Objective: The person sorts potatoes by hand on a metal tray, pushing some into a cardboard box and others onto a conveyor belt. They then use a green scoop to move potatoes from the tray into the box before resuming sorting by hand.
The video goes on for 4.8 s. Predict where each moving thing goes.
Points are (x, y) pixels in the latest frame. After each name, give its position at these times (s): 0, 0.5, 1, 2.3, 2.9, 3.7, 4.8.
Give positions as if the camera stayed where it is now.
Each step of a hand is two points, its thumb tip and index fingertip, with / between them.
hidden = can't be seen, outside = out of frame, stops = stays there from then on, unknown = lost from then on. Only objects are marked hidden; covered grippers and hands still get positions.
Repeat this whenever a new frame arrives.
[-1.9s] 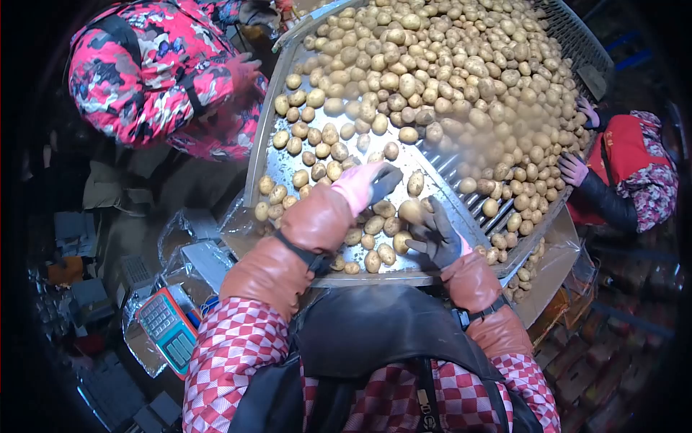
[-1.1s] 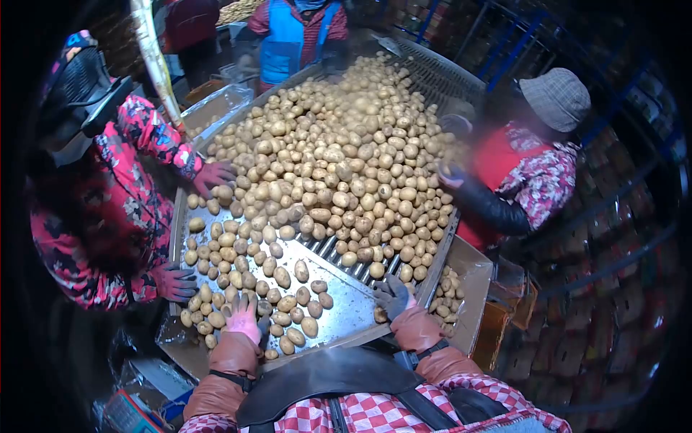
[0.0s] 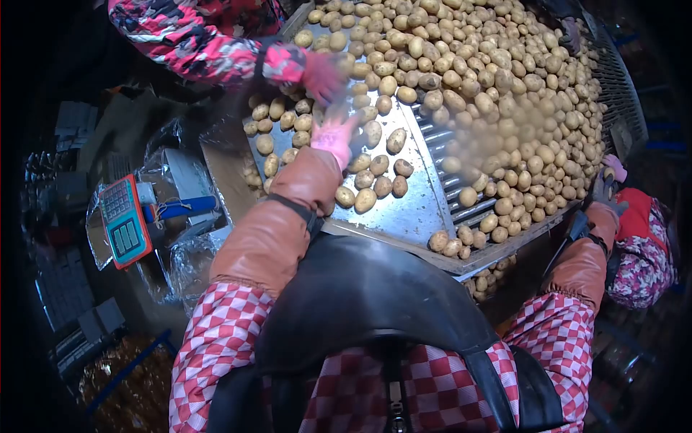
green dirt-covered scoop: (621, 139) (621, 139) (621, 139) (621, 139) (237, 116) (192, 199) (200, 178)
oblong potato with a dark mark: (396, 141) (396, 141) (418, 138) hidden hidden hidden hidden
left hand: (355, 139)/(358, 119) (392, 137)/(387, 123) (435, 152)/(427, 127) (494, 141)/(519, 127) (231, 171)/(233, 176) (193, 227)/(198, 226) (209, 204)/(213, 208)
right hand: (631, 203)/(620, 182) (627, 204)/(617, 187) (550, 186)/(541, 168) (524, 278)/(522, 271) (387, 202)/(393, 166) (335, 96)/(353, 78) (303, 97)/(312, 88)

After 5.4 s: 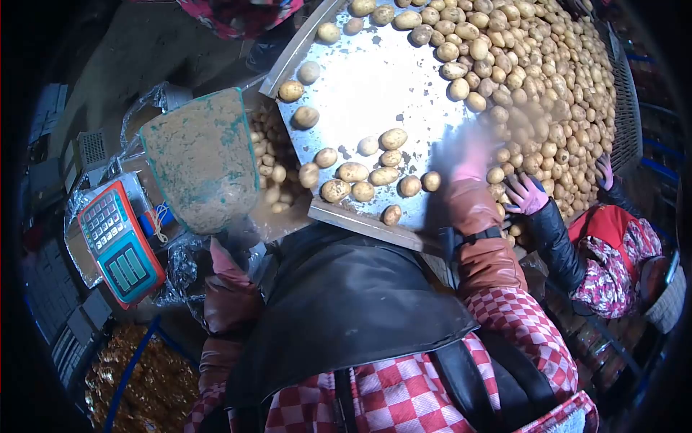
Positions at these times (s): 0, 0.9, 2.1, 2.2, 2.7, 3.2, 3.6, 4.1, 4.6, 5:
green dirt-covered scoop: (201, 160) (205, 180) (317, 184) (314, 187) (322, 144) (370, 57) (371, 66) (337, 147) (409, 80) (292, 182)
left hand: (227, 218)/(244, 221) (233, 248)/(238, 243) (259, 218)/(261, 200) (267, 223)/(264, 208) (292, 212)/(275, 170) (329, 111)/(310, 80) (341, 115)/(321, 85) (304, 203)/(289, 161) (354, 96)/(367, 70) (243, 219)/(243, 176)
right hand: (460, 133)/(469, 120) (393, 193)/(407, 157) (361, 138)/(358, 132) (352, 151)/(357, 141) (347, 149)/(349, 117) (390, 43)/(384, 31) (393, 51)/(387, 42) (362, 161)/(357, 129) (436, 70)/(433, 58) (319, 197)/(309, 163)

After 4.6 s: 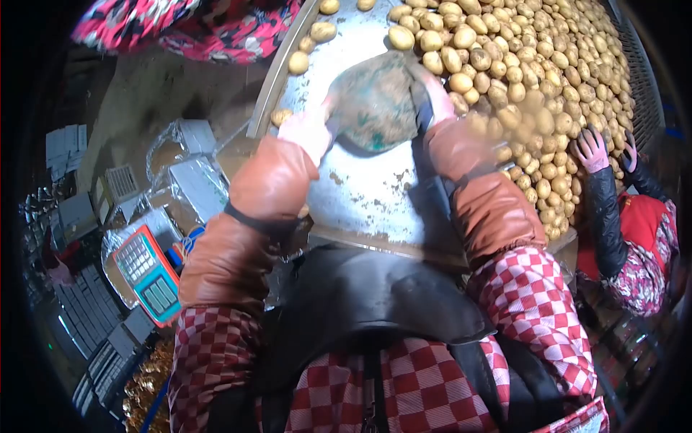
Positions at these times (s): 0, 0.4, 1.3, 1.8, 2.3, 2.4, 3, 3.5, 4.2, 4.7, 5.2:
green dirt-covered scoop: (374, 104) (281, 218) (392, 178) (307, 203) (440, 206) (431, 202) (355, 194) (476, 231) (340, 202) (316, 141) (330, 77)
left hand: (325, 130)/(336, 100) (246, 253)/(242, 217) (337, 209)/(345, 177) (248, 226)/(243, 215) (392, 229)/(401, 198) (374, 218)/(383, 189) (296, 185)/(303, 168) (440, 237)/(450, 214) (329, 264)/(302, 236) (301, 214)/(277, 179) (305, 137)/(286, 103)
right hand: (411, 81)/(408, 68) (316, 225)/(299, 197) (421, 202)/(419, 166) (337, 248)/(338, 201) (454, 236)/(470, 193) (459, 228)/(467, 189) (486, 227)/(492, 212) (512, 231)/(522, 215) (375, 181)/(350, 161) (354, 123)/(333, 99) (370, 72)/(355, 42)

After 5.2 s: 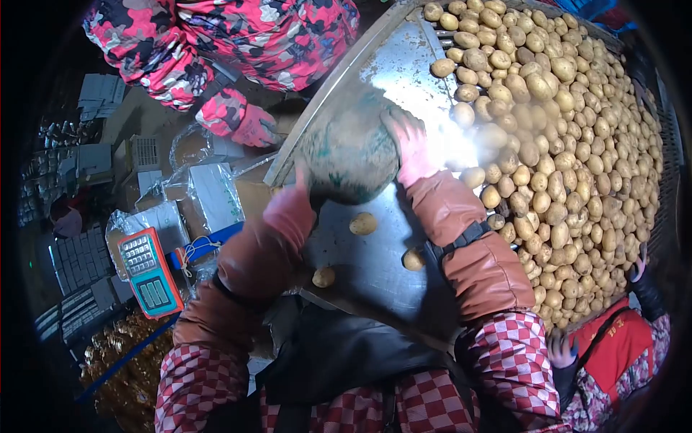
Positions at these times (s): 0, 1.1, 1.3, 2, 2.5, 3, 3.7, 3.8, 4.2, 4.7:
green dirt-covered scoop: (351, 146) (415, 266) (451, 348) (453, 361) (432, 342) (444, 353) (271, 399) (254, 386) (260, 324) outside
left hand: (313, 205)/(303, 162) (388, 247)/(379, 202) (419, 309)/(426, 264) (336, 262)/(332, 231) (337, 218)/(335, 189) (385, 202)/(393, 171) (312, 282)/(319, 263) (329, 333)/(331, 299) (318, 259)/(315, 220) (350, 239)/(343, 204)
right hand: (395, 148)/(386, 113) (475, 233)/(484, 217) (445, 294)/(426, 285) (443, 369)/(444, 366) (450, 353)/(458, 328) (450, 358)/(462, 331) (367, 358)/(364, 345) (363, 353)/(362, 340) (380, 341)/(376, 343) (424, 395)/(422, 373)

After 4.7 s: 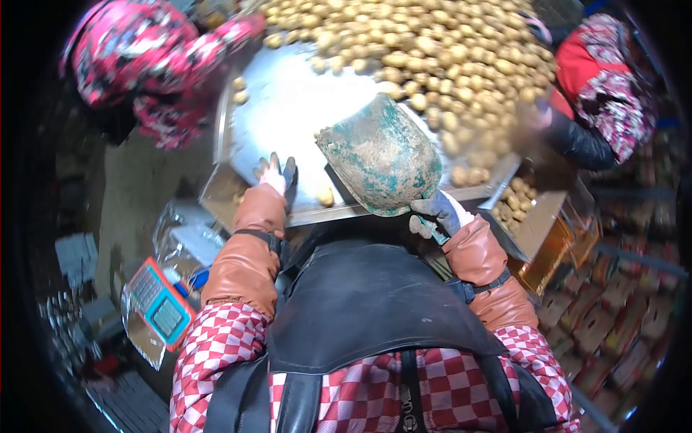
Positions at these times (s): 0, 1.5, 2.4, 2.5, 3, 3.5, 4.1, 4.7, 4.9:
green dirt-covered scoop: (381, 156) (566, 25) stops
blemished yellow potato: hidden hidden hidden hidden hidden (360, 116) (403, 128) (418, 107) (435, 83)
left hand: (297, 172)/(279, 154) (283, 175)/(273, 170) (292, 176)/(268, 164) (291, 177)/(265, 163) (284, 192)/(268, 165) (311, 170)/(310, 137) (403, 135)/(405, 115) (423, 96)/(418, 94) (443, 91)/(444, 75)
right hand: (420, 200)/(406, 194) (418, 159)/(423, 153) (393, 69)/(395, 60) (390, 78)/(391, 70) (358, 104)/(352, 97) (360, 99)/(354, 118) (402, 117)/(397, 130) (427, 99)/(414, 106) (439, 71)/(424, 84)

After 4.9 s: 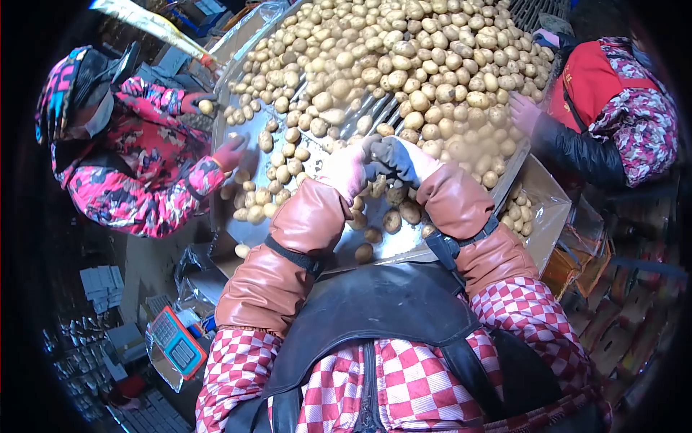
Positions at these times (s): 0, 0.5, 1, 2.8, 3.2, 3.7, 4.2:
blemished yellow potato: (375, 155) (386, 132) (376, 137) hidden hidden hidden hidden
left hand: (385, 161)/(388, 140) (395, 142)/(390, 124) (387, 137)/(371, 128) (335, 142)/(336, 128) (306, 206)/(308, 191) (336, 203)/(326, 170) (284, 242)/(278, 229)
right hand: (374, 143)/(364, 159) (384, 129)/(380, 128) (389, 126)/(371, 133) (369, 161)/(368, 149) (401, 160)/(398, 137) (349, 199)/(347, 171) (327, 168)/(323, 148)

